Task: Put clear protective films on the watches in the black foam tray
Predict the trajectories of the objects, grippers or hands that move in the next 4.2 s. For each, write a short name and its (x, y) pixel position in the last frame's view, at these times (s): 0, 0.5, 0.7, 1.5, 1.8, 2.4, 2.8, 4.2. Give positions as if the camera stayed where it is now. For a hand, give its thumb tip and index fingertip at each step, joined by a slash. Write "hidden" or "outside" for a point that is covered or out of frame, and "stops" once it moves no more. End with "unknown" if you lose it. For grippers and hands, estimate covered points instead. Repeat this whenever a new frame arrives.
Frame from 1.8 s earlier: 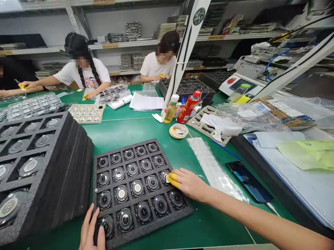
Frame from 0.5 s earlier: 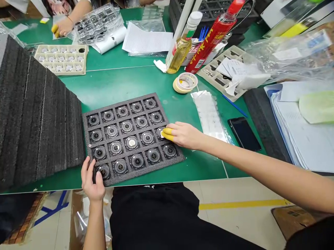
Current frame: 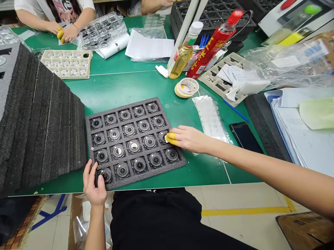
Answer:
black foam tray of watches: (133, 140) (132, 139) (131, 139) (125, 142) (127, 143) (127, 142) (127, 142) (132, 139)
small white wipe: (166, 138) (165, 137) (165, 137) (170, 139) (167, 140) (166, 137) (166, 137) (168, 112)
left hand: (100, 174)/(97, 162) (100, 174)/(97, 162) (101, 173)/(97, 162) (101, 174)/(97, 160) (101, 174)/(98, 160) (101, 174)/(97, 161) (101, 175)/(95, 161) (108, 139)/(95, 129)
right hand: (170, 139)/(164, 141) (170, 139)/(165, 140) (169, 139)/(164, 140) (175, 140)/(172, 143) (175, 141)/(180, 149) (172, 139)/(174, 144) (172, 139)/(178, 145) (168, 115)/(165, 115)

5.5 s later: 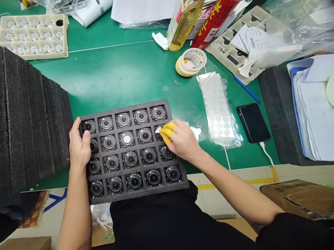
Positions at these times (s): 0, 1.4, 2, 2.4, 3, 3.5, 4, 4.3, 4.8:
small white wipe: (159, 130) (161, 126) (158, 127) (159, 128) (155, 113) (158, 115) (155, 110) (154, 111) (159, 111)
left hand: (87, 132)/(79, 118) (85, 132)/(83, 119) (85, 132)/(84, 120) (85, 131)/(86, 121) stops
right hand: (164, 134)/(160, 134) (164, 131)/(162, 133) (162, 132)/(160, 134) (163, 131)/(160, 132) (157, 114)/(157, 116) stops

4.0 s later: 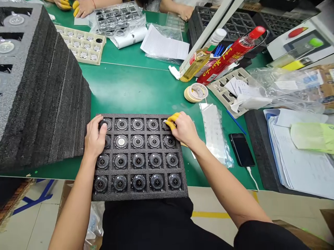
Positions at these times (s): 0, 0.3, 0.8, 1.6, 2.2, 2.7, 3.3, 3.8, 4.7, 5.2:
small white wipe: (166, 122) (164, 122) (169, 123) (167, 125) (154, 125) (149, 120) hidden hidden (149, 122) (151, 125)
right hand: (167, 124)/(168, 126) (166, 124)/(167, 126) (168, 123)/(167, 125) (167, 123)/(165, 124) (155, 125)/(155, 127) (151, 122)/(152, 125) (149, 123)/(149, 125) (151, 120)/(150, 121) (153, 125)/(150, 125) (154, 124)/(150, 125)

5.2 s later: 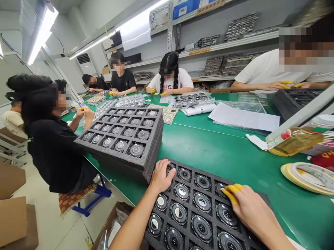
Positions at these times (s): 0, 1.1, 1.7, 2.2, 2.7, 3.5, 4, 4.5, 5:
black foam tray of watches: (201, 214) (200, 201) (202, 197) (200, 208) (204, 217) (205, 212) (207, 209) (208, 209) (206, 212)
small white wipe: (223, 190) (217, 186) hidden hidden hidden (227, 208) (231, 211) (231, 220) (230, 220)

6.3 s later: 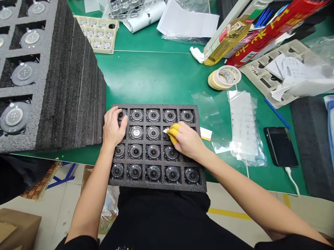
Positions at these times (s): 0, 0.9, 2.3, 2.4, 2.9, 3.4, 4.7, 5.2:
small white wipe: (166, 131) (151, 129) (153, 127) (156, 134) (148, 135) (149, 134) (150, 114) (148, 111)
left hand: (125, 118)/(123, 112) (126, 119)/(123, 112) (127, 126)/(123, 132) (125, 125)/(123, 136) (124, 123)/(127, 122) (119, 124)/(124, 122) (115, 147)/(119, 143) (115, 146)/(118, 144)
right hand: (172, 133)/(169, 136) (154, 133)/(154, 136) (155, 131)/(154, 135) (155, 134)/(155, 138) (151, 136)/(151, 140) (153, 136)/(152, 140) (152, 116)/(151, 118) (152, 112)/(151, 115)

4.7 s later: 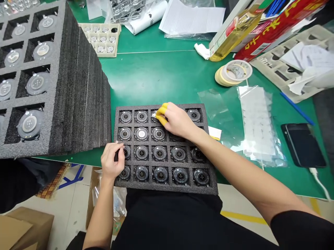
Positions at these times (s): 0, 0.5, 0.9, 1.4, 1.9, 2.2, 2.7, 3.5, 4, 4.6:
small white wipe: (154, 115) (152, 112) (152, 113) (160, 114) (153, 116) (153, 121) (136, 137) (140, 131) (140, 139) (143, 132)
right hand: (156, 117)/(155, 119) (157, 113)/(155, 116) (157, 115)/(156, 119) (159, 114)/(158, 119) (156, 116)/(155, 120) (153, 122)/(153, 125) (140, 136)/(142, 140) (141, 133)/(142, 137) (140, 137)/(142, 140) (141, 134)/(144, 138)

